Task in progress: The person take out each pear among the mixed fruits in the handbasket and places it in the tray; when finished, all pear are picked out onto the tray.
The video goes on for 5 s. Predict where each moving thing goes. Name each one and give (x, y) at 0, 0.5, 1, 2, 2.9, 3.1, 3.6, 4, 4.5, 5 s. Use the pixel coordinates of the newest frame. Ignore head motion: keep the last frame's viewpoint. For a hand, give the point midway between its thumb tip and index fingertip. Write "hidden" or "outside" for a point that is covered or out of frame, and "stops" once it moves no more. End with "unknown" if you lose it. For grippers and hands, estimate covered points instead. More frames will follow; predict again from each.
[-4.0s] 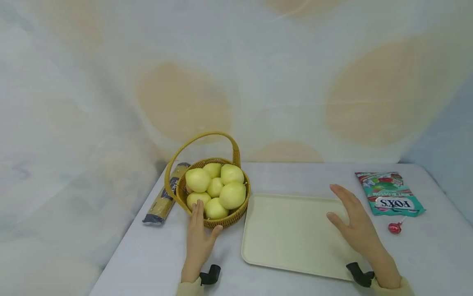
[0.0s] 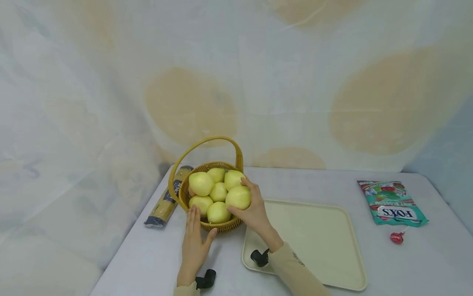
yellow-green pear: (238, 198) (259, 193) (269, 195) (264, 201) stops
right hand: (235, 193) (257, 189) (269, 188) (264, 194) (257, 188) (254, 183) (242, 181) (237, 179) (236, 177) (234, 176)

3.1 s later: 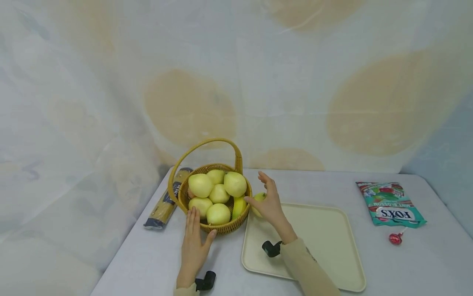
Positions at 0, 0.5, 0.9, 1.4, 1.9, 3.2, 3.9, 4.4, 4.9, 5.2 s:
yellow-green pear: (235, 184) (235, 184) (235, 184) (235, 183) (234, 183) (234, 182) (245, 178) (273, 178) (283, 190) (286, 195)
right hand: (253, 185) (242, 183) (237, 180) (235, 178) (234, 178) (232, 179) (243, 175) (271, 174) (282, 187) (285, 192)

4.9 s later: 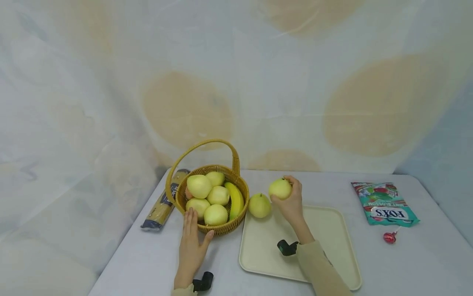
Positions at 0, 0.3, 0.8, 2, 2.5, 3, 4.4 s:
yellow-green pear: (280, 191) (283, 195) (282, 202) (282, 206) stops
right hand: (279, 187) (282, 193) (282, 199) (281, 202) (279, 193) (266, 184) (220, 171)

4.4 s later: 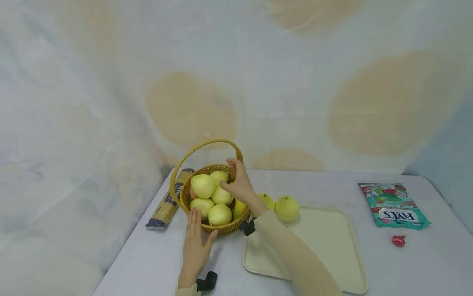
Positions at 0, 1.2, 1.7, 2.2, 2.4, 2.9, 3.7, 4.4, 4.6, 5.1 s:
yellow-green pear: (203, 186) (202, 185) (201, 185) (207, 183) (215, 178) (237, 169) (270, 167) (299, 173) (306, 178) (317, 191)
right hand: (224, 171) (201, 178) (203, 184) (208, 183) (216, 177) (237, 168) (271, 167) (300, 172) (308, 176) (320, 190)

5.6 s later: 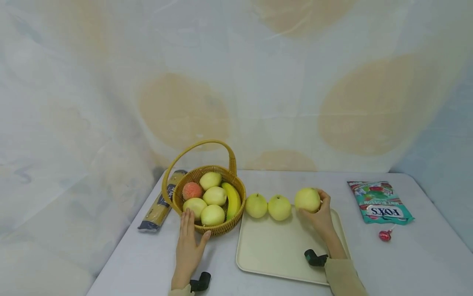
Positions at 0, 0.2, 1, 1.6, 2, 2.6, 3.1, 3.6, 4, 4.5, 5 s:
yellow-green pear: (307, 201) (306, 203) (304, 208) stops
right hand: (311, 200) (309, 201) (306, 206) (307, 202) (307, 193) (282, 182) (255, 187) (243, 190) (230, 195) (219, 200) (212, 200)

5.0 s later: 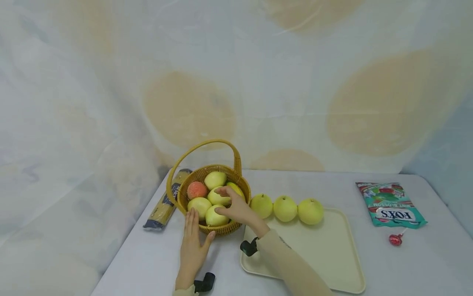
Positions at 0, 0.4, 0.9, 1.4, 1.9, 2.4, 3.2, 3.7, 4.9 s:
yellow-green pear: (217, 216) (217, 216) (216, 216) (216, 216) (215, 215) (215, 211) (220, 206) (234, 199) (279, 180)
right hand: (216, 200) (211, 201) (206, 208) (207, 214) (208, 215) (210, 204) (220, 195) (234, 187) (285, 169)

